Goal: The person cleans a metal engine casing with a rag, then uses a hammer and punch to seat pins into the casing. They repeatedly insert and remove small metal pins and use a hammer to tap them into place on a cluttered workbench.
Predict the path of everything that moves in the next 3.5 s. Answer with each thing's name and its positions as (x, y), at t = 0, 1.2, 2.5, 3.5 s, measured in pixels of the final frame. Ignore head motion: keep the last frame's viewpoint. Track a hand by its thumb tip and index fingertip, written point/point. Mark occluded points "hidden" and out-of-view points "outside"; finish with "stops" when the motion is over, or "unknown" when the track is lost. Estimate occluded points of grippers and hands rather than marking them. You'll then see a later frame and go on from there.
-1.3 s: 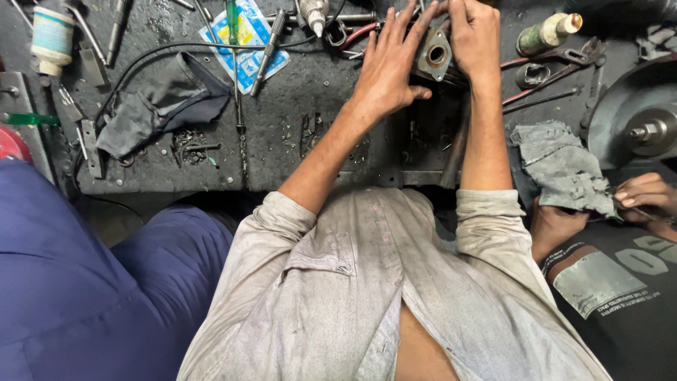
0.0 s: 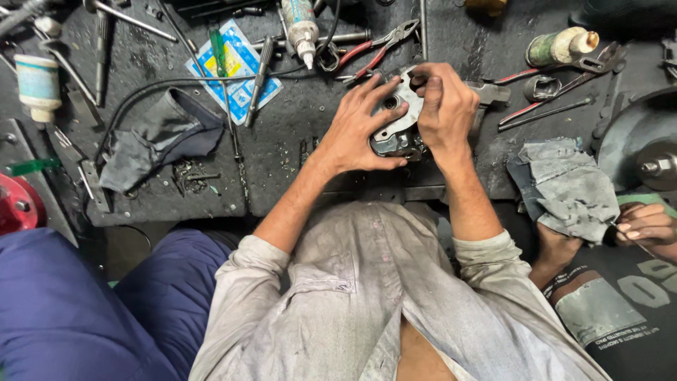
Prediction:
metal engine cylinder head: (398, 116) (393, 122) (375, 156) (336, 157)
hammer with dark wooden handle: (477, 122) (477, 122) (469, 157) (471, 134)
left hand: (402, 163)/(408, 104) (389, 159)/(395, 150) (350, 180)/(335, 147) (309, 133)/(309, 118)
right hand: (435, 70)/(419, 71) (424, 77)/(434, 71) (472, 117)/(471, 108) (477, 67)/(480, 60)

